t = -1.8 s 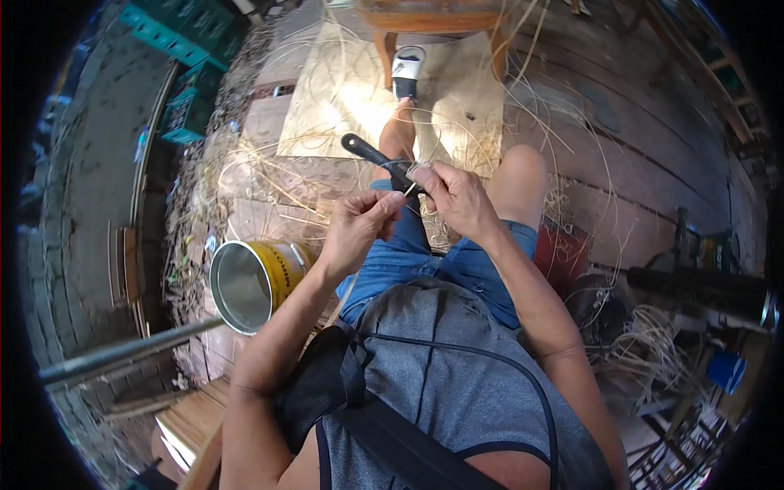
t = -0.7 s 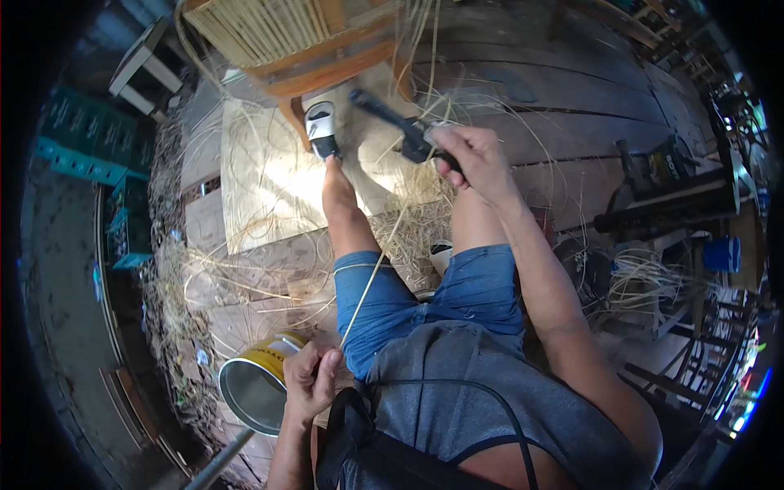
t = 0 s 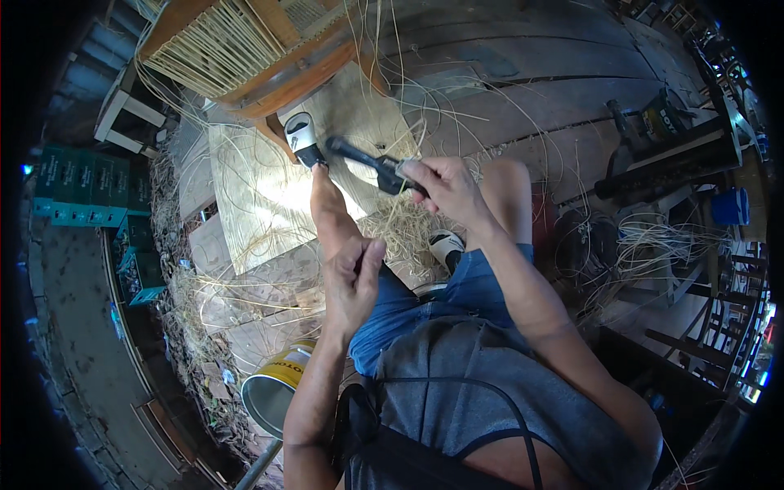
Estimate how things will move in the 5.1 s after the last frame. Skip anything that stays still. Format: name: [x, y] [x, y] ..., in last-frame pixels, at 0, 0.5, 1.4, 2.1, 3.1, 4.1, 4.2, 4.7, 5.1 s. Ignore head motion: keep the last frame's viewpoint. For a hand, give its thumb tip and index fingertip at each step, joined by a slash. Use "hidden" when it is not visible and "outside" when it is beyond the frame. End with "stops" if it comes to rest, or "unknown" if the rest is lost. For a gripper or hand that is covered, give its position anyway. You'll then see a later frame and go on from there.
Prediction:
black metal spokeshave: [390, 175] [420, 106] [397, 143] [420, 118] [448, 39] [427, 116] [421, 115] [397, 188] [444, 113]
long thin rattan strip: [392, 218] [382, 214] [390, 214] [419, 171] [429, 161] [397, 213] [395, 214] [410, 201] [415, 205]
left hand: [378, 241]/[379, 252] [319, 336]/[320, 338] [361, 290]/[364, 300] [370, 236]/[357, 211] [343, 310]/[344, 308] [343, 327]/[345, 337] [348, 341]/[342, 336] [407, 209]/[408, 223] [368, 301]/[367, 309]
right hand: [408, 166]/[404, 182] [443, 100]/[437, 119] [418, 133]/[414, 149] [444, 113]/[443, 133] [480, 38]/[475, 54] [443, 111]/[436, 124] [441, 110]/[439, 123] [414, 182]/[421, 196] [462, 112]/[456, 122]

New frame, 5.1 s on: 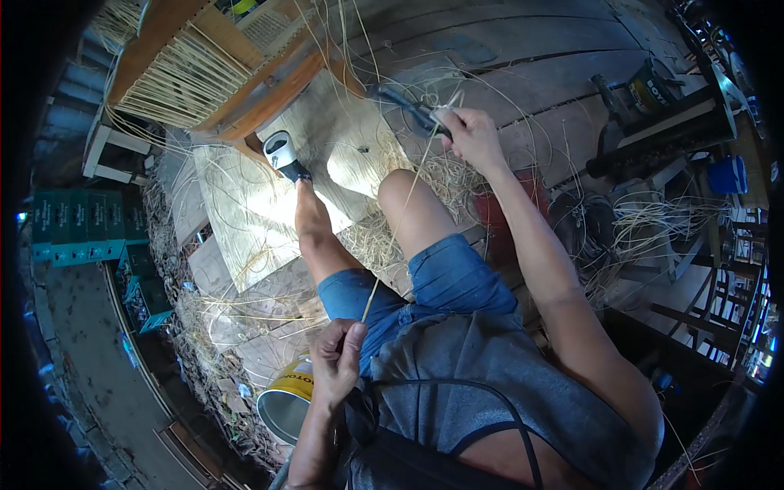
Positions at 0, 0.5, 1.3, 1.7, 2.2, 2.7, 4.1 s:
black metal spokeshave: [421, 119] [388, 183] [404, 151] [403, 168] [376, 216] [407, 168] [398, 124]
long thin rattan strip: [398, 220] [402, 198] [409, 195] [405, 206] [400, 218] [403, 222] [391, 211]
left hand: [360, 321]/[361, 327] [393, 208]/[399, 215] [398, 236]/[407, 224] [387, 232]/[396, 236] [392, 235]/[396, 242] [378, 271]/[382, 275] [364, 301]/[368, 311]
right hand: [440, 116]/[435, 126] [406, 180]/[415, 195] [426, 143]/[426, 156] [418, 173]/[423, 188] [397, 221]/[408, 225] [427, 162]/[429, 183] [421, 113]/[420, 129]

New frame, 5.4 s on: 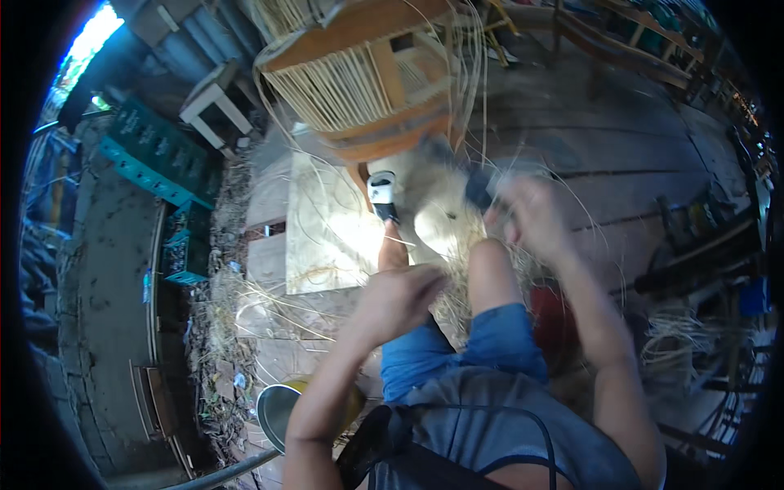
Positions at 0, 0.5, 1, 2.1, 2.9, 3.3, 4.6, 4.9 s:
black metal spokeshave: [479, 186] [624, 102] [631, 123] [495, 278] [443, 279] [451, 281] [493, 283] [423, 282]
long thin rattan strip: [466, 245] [558, 176] [524, 5] hidden hidden hidden hidden hidden
long thin rattan strip: hidden hidden hidden hidden hidden hidden [364, 312] [346, 302]
left hand: [432, 292]/[423, 290] [159, 204]/[163, 201] outside [415, 235]/[419, 241] [422, 259]/[440, 261] [433, 258]/[446, 265] [362, 316]/[362, 316] [344, 312]/[350, 306]
right hand: [507, 180]/[498, 193] [632, 99]/[627, 111] [627, 117]/[619, 123] [515, 269]/[508, 265] [499, 243]/[496, 238] [479, 255]/[470, 252] [500, 273]/[485, 287] [424, 267]/[409, 285]

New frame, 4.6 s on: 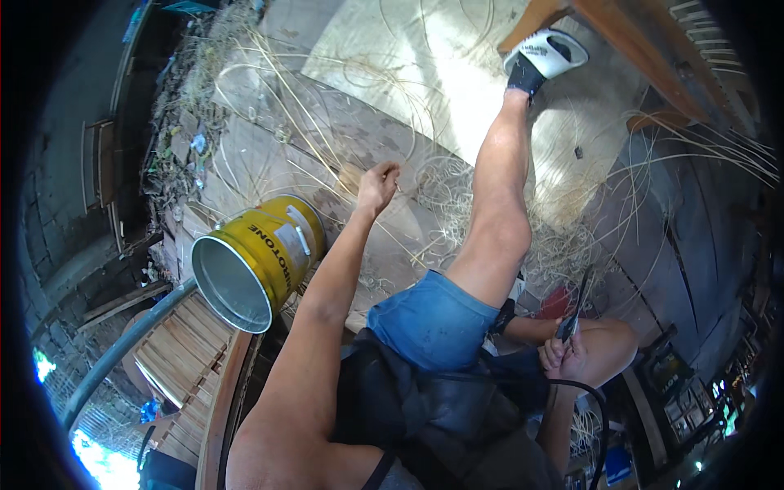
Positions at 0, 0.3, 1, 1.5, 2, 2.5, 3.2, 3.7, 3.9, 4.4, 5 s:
black metal spokeshave: [567, 326] [537, 314] [697, 430] [718, 432] [716, 432] outside hidden hidden [719, 413] [655, 361] [699, 334]
long thin rattan strip: [402, 168] [412, 230] [583, 304] [585, 312] [593, 312] outside [692, 331] [698, 322] [729, 321] [583, 375] [633, 338]
left hand: [396, 173]/[396, 169] [398, 247]/[412, 235] [392, 333]/[397, 323] [392, 288]/[384, 273] [398, 267]/[388, 251] outside [447, 322]/[426, 272] [321, 167]/[321, 140] [456, 293]/[474, 273] [541, 373]/[533, 366] [475, 347]/[472, 342]
right hand: [580, 326]/[559, 320] [558, 302]/[520, 296] [694, 437]/[701, 425] [717, 437]/[723, 426] [716, 438]/[721, 426] unknown

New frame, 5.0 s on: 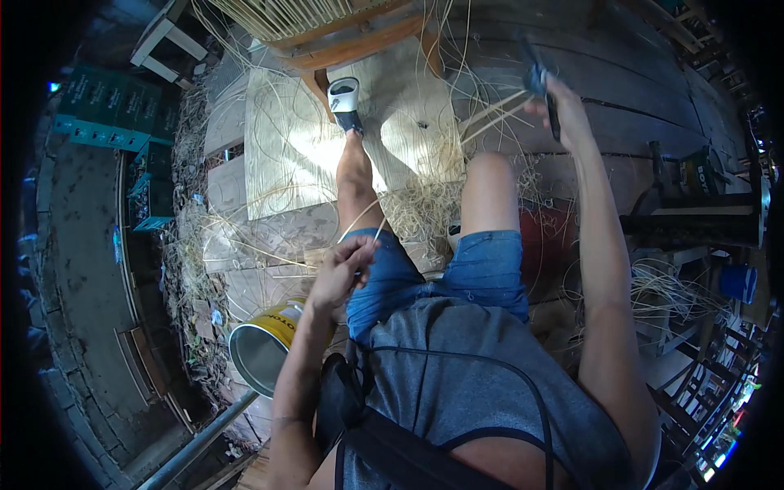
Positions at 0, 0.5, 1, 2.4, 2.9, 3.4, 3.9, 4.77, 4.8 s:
black metal spokeshave: [538, 81] [420, 228] [410, 226] [458, 121] [428, 184] [450, 159] [451, 149] [524, 86] [517, 86]
long thin rattan strip: [459, 142] [423, 232] [414, 248] [424, 186] [440, 203] [441, 209] [418, 229] [455, 211] [453, 215]
left hand: [375, 251]/[380, 255] [414, 230]/[412, 231] [408, 256]/[406, 263] [332, 293]/[322, 263] [431, 206]/[424, 214] [418, 248]/[411, 252] [382, 262]/[369, 226] [368, 320]/[362, 321] [361, 326]/[354, 326]
right hand: [554, 76]/[538, 78] [436, 227]/[444, 222] [421, 231]/[428, 243] [478, 120]/[478, 139] [450, 191]/[452, 203] [463, 165]/[459, 168] [476, 144]/[478, 161] [538, 99]/[529, 113] [539, 94]/[531, 110]

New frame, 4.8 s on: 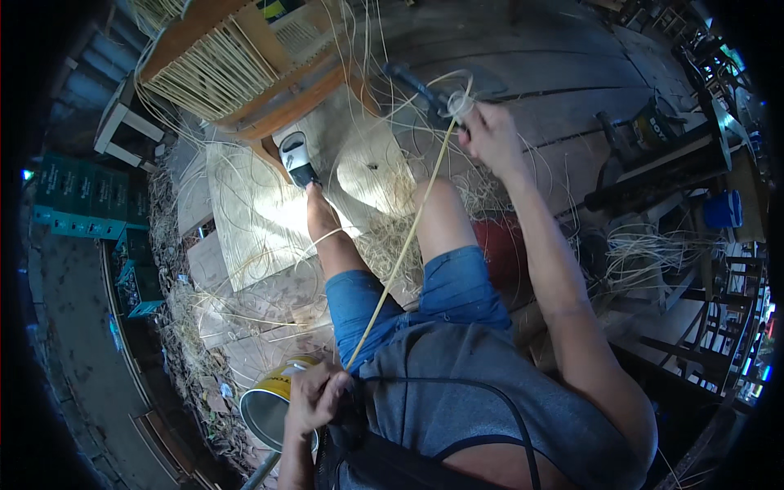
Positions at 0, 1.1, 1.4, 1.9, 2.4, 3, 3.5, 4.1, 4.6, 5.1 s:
black metal spokeshave: [441, 108] [459, 84] [402, 175] [377, 216] [422, 127] [387, 213] [440, 135] [409, 213] [480, 107] [597, 41]
long thin rattan strip: [404, 245] [407, 229] [411, 202] [392, 231] [389, 237] [399, 236] [399, 251] [425, 225] [420, 244] [407, 330]
left hand: [346, 363]/[341, 365] [342, 354]/[339, 359] [405, 225]/[396, 211] [390, 243]/[391, 252] [342, 350]/[336, 348] [394, 253]/[391, 265] [352, 292]/[337, 270] [421, 234]/[418, 248] [342, 372]/[339, 376] [207, 406]/[218, 413]
right hand: [462, 109]/[460, 126] [484, 77]/[483, 100] [425, 175]/[428, 187] [395, 208]/[406, 217] [442, 125]/[445, 140] [409, 208]/[417, 213] [460, 135]/[461, 146] [426, 213]/[430, 225] [492, 100]/[488, 123] [606, 46]/[597, 57]

